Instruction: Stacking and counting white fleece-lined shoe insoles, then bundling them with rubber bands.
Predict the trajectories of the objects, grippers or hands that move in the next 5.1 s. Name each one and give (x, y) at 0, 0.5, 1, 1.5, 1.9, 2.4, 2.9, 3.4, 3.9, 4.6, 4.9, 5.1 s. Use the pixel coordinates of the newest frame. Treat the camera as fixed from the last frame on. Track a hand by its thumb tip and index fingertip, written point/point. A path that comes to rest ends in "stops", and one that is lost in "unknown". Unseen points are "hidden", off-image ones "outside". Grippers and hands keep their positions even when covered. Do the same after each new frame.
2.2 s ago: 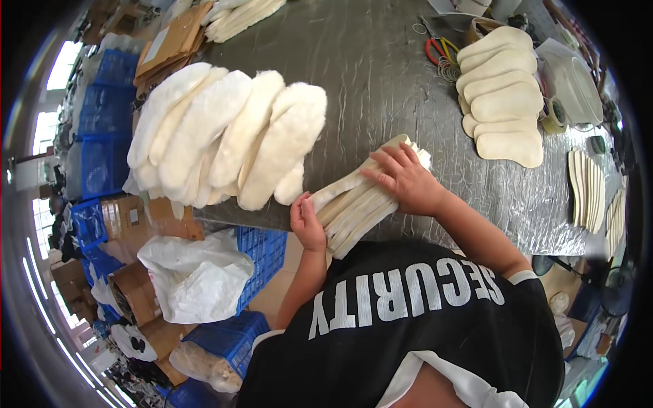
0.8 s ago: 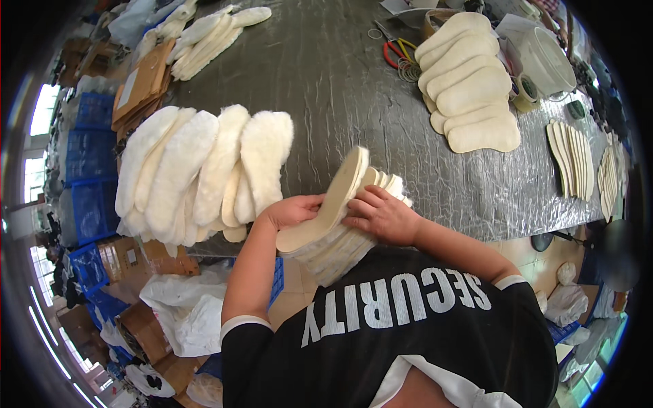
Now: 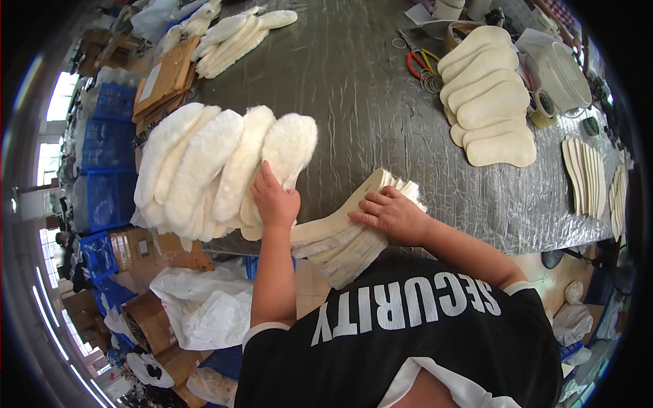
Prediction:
stack of white fleece insoles: (353, 231) (357, 247) (356, 239) (353, 230) (349, 235) (356, 229) (343, 226) (347, 228) (348, 221) (344, 217) (354, 222) (365, 222)
white fleece insole: (286, 158) (334, 206) (344, 212) (343, 207) (340, 212) hidden hidden hidden hidden hidden hidden hidden
white fleece insole: hidden (286, 164) (286, 164) (286, 164) (289, 162) (347, 197) (331, 205) (338, 204) hidden hidden hidden hidden
white fleece insole: hidden hidden hidden hidden hidden (267, 172) (267, 172) (305, 166) (332, 193) hidden hidden hidden
white fleece insole: (242, 161) (242, 161) (242, 161) (242, 161) (242, 161) (242, 161) (242, 161) (242, 161) (242, 161) (317, 179) (343, 182) hidden
left hand: (283, 189)/(263, 162) (311, 209)/(328, 203) (332, 215)/(342, 211) (313, 197)/(308, 177) (283, 180)/(269, 154) (335, 218)/(334, 202) (296, 185)/(282, 168) (274, 194)/(285, 175) (321, 221)/(332, 204) (319, 193)/(311, 175) (344, 192)/(344, 182) (362, 194)/(357, 183)
right hand: (378, 224)/(352, 214) (376, 234)/(355, 226) (378, 236)/(354, 225) (374, 226)/(347, 212) (377, 232)/(353, 220) (374, 235)/(349, 221) (373, 226)/(345, 206) (372, 228)/(346, 210) (378, 234)/(349, 218) (378, 229)/(339, 210) (384, 237)/(349, 216) (396, 252)/(382, 218)

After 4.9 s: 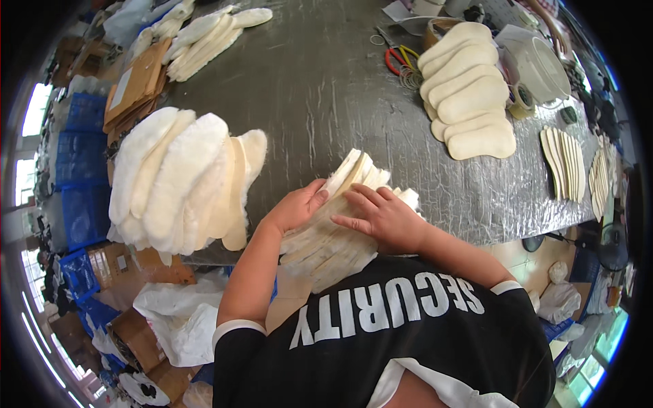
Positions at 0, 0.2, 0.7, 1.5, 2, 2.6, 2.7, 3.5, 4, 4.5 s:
stack of white fleece insoles: (339, 224) (349, 223) (351, 212) (342, 210) (348, 212) (355, 197) (359, 196) (378, 202) (384, 194) (367, 192)
thin rubber band: hidden hidden hidden hidden hidden hidden hidden hidden (395, 76) (358, 64)
left hand: (326, 194)/(324, 183) (345, 195)/(338, 184) (267, 202)/(272, 193) (288, 211)/(276, 194) (336, 259)/(346, 236) (351, 219)/(346, 191) (353, 219)/(348, 187) (388, 81)/(384, 82) (392, 69)/(387, 73) (355, 66)/(357, 67)
right hand: (370, 237)/(334, 218) (383, 251)/(367, 218) (426, 207)/(411, 165) (325, 208)/(321, 179) (336, 192)/(339, 174) (359, 229)/(342, 166) (362, 233)/(343, 164) (347, 210)/(333, 190) (346, 206)/(333, 187) (346, 209)/(328, 188)

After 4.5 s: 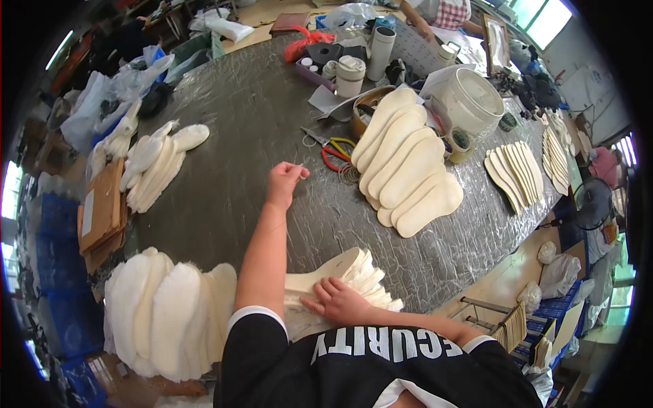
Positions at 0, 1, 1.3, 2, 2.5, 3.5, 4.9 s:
stack of white fleece insoles: (337, 290) (351, 306) (346, 322) (344, 329) (339, 330) (339, 331) (348, 331)
thin rubber band: (303, 166) (323, 333) hidden hidden hidden (361, 376) (323, 311)
left hand: (301, 169)/(302, 169) (328, 350)/(318, 312) (340, 373)/(319, 342) (355, 378)/(352, 377) (358, 382)/(344, 377) (397, 372)/(379, 367) (303, 301)/(323, 291)
right hand: (322, 309)/(302, 295) (348, 324)/(321, 324) (351, 343)/(329, 352) (360, 331)/(326, 342) (359, 330)/(322, 341) (354, 335)/(318, 341) (372, 333)/(343, 342)

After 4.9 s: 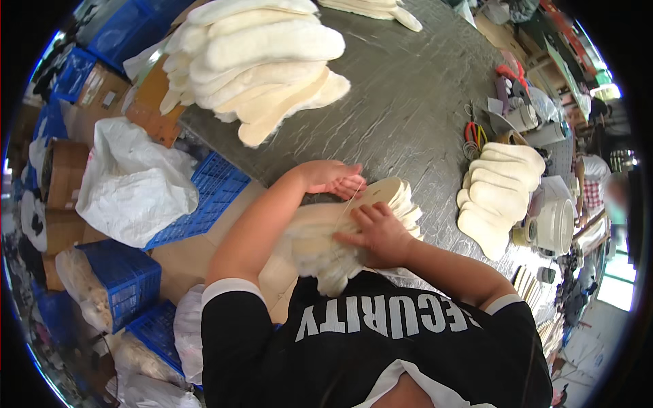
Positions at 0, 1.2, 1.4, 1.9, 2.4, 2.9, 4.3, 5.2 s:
stack of white fleece insoles: (352, 233) (366, 168) (373, 167) (362, 182) (393, 138) (437, 62) stops
thin rubber band: (353, 198) (357, 172) (359, 174) (364, 179) (399, 135) hidden hidden hidden
white fleece insole: hidden (277, 47) (277, 47) (277, 47) (277, 47) (277, 47) (333, 177) (326, 187)
left hand: (360, 167)/(365, 188) (355, 169)/(351, 165) (351, 200)/(347, 197) (336, 198)/(330, 189) (380, 122)/(377, 118) (366, 94)/(372, 58) (313, 171)/(330, 169) (240, 58)/(250, 26)
right hand: (364, 257)/(339, 236) (359, 175)/(384, 134) (364, 173)/(391, 134) (394, 177)/(395, 174) (412, 144)/(423, 144) (436, 137)/(445, 126) (320, 216)/(322, 209) (330, 202)/(331, 200)

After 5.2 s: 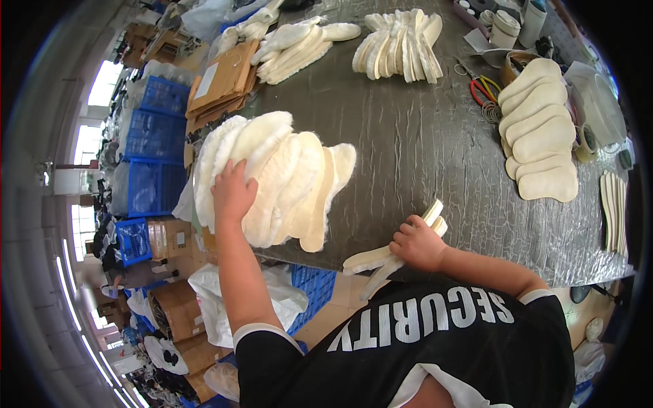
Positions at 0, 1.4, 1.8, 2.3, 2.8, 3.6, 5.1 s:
stack of white fleece insoles: (396, 251) (410, 245) (400, 250) (413, 239) (405, 250) (407, 246) (398, 243)
white fleece insole: hidden (277, 184) (277, 184) (277, 184) (281, 179) (390, 244) (378, 240)
white fleece insole: hidden hidden hidden hidden hidden (276, 191) (297, 188)
left hand: (257, 190)/(241, 160) (370, 271)/(382, 249) (384, 272)/(385, 242) (390, 281)/(387, 244) (287, 205)/(257, 181) (390, 248)/(399, 239) (307, 215)/(283, 180)
right hand: (401, 253)/(401, 250) (403, 260)/(393, 248) (413, 256)/(392, 238) (431, 253)/(414, 242) (414, 251)/(408, 247) (414, 262)/(404, 258) (406, 250)/(387, 238)

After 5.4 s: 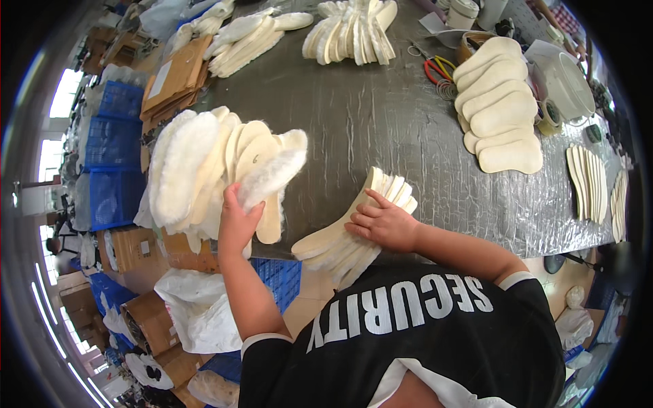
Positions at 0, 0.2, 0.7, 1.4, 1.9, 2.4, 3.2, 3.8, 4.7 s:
stack of white fleece insoles: (357, 226) (362, 227) (355, 224) (355, 220) (351, 218) (347, 219) (342, 218) (350, 214) (358, 217)
white fleece insole: (265, 182) (309, 196) (336, 218) hidden hidden hidden hidden hidden hidden
white fleece insole: (255, 158) (255, 158) (255, 158) (340, 200) hidden hidden hidden hidden hidden
white fleece insole: hidden hidden hidden (256, 175) (266, 166) (322, 208) hidden hidden hidden
white fleece insole: hidden hidden hidden (232, 170) (232, 170) (232, 170) (252, 162) (316, 171) hidden
left hand: (258, 204)/(236, 183) (296, 206)/(301, 187) (313, 207)/(306, 183) (334, 212)/(337, 204) (277, 193)/(259, 169) (289, 198)/(278, 186) (274, 181)/(256, 166) (320, 206)/(325, 187) (277, 227)/(292, 223)
right hand: (367, 233)/(348, 225) (370, 235)/(350, 227) (366, 231)/(340, 218) (365, 232)/(333, 218) (367, 232)/(336, 217) (375, 243)/(330, 222) (376, 244)/(336, 225) (378, 244)/(341, 227) (379, 167)/(359, 152)

